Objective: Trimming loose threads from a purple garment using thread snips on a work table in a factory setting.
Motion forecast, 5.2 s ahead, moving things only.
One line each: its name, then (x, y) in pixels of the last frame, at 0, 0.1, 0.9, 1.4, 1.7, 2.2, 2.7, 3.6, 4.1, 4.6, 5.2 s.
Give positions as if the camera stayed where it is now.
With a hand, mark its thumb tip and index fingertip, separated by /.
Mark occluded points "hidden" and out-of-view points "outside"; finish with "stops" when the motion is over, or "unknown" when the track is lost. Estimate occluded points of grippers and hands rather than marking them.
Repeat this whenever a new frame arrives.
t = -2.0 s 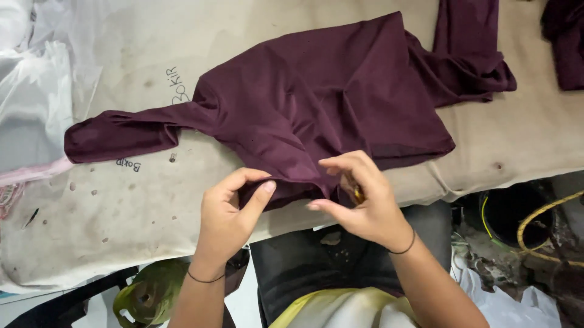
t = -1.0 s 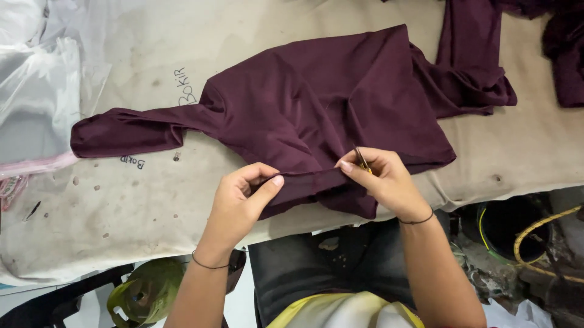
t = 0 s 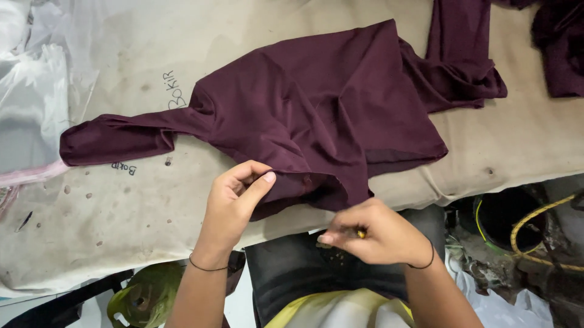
purple long-sleeved garment: (308, 109) (308, 110) (297, 118) (295, 121) (299, 110) (300, 114) (305, 112) (307, 116) (310, 116) (315, 113) (318, 111)
yellow-handled thread snips: (359, 233) (363, 208) (412, 146) (353, 104) (336, 201) (360, 197) (381, 193) (390, 176) (389, 173) (498, 202) (449, 203)
left hand: (272, 176)/(277, 177) (279, 182)/(283, 179) (261, 204)/(254, 202) (258, 180)/(249, 191) (242, 177)/(236, 185) (224, 185)/(219, 191) (253, 198)/(243, 198) (283, 196)/(289, 202) (321, 196)/(323, 207) (331, 199)/(335, 209) (322, 202)/(330, 212)
right hand: (326, 233)/(329, 232) (325, 215)/(324, 190) (379, 147)/(379, 142) (332, 105)/(344, 87) (324, 209)/(329, 178) (387, 104)/(404, 73) (374, 192)/(366, 184) (373, 180)/(369, 176) (374, 173)/(369, 169) (478, 195)/(475, 170) (424, 202)/(413, 178)

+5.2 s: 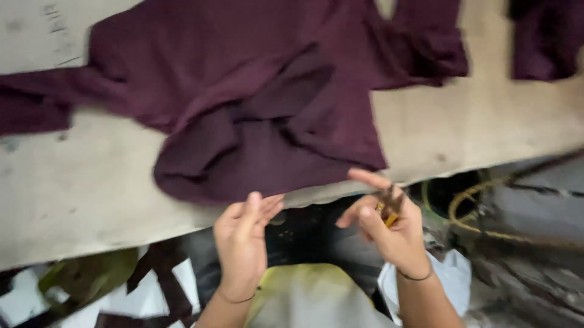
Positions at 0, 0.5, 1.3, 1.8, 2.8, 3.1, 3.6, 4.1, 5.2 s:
purple long-sleeved garment: (248, 82) (237, 86) (226, 84) (221, 85) (240, 80) (234, 78) (231, 80) (231, 86) (239, 88)
yellow-handled thread snips: (389, 208) (320, 188) (291, 199) (285, 201) (373, 176) (366, 168) (380, 186) (377, 196) (363, 185)
left hand: (252, 197)/(262, 208) (239, 199)/(260, 208) (233, 203)/(248, 220) (240, 202)/(259, 208) (236, 194)/(247, 195) (183, 177)/(189, 185) (163, 180)/(174, 181) (289, 210)/(317, 209) (309, 206)/(307, 205)
right hand: (362, 207)/(355, 174) (306, 195)/(310, 182) (277, 207)/(280, 197) (272, 209)/(277, 195) (348, 173)/(356, 161) (345, 170)/(351, 163) (367, 172)/(374, 175) (364, 179)/(371, 181) (323, 194)/(353, 159)

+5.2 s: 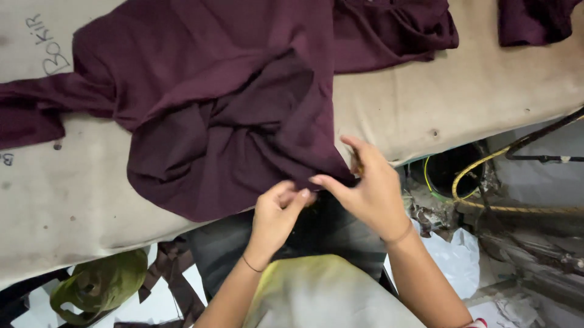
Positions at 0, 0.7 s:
purple long-sleeved garment: (224, 82) (228, 103)
yellow-handled thread snips: (357, 167) (386, 172)
left hand: (306, 194)/(305, 194) (121, 197)/(106, 189)
right hand: (317, 180)/(345, 142) (369, 168)/(378, 165)

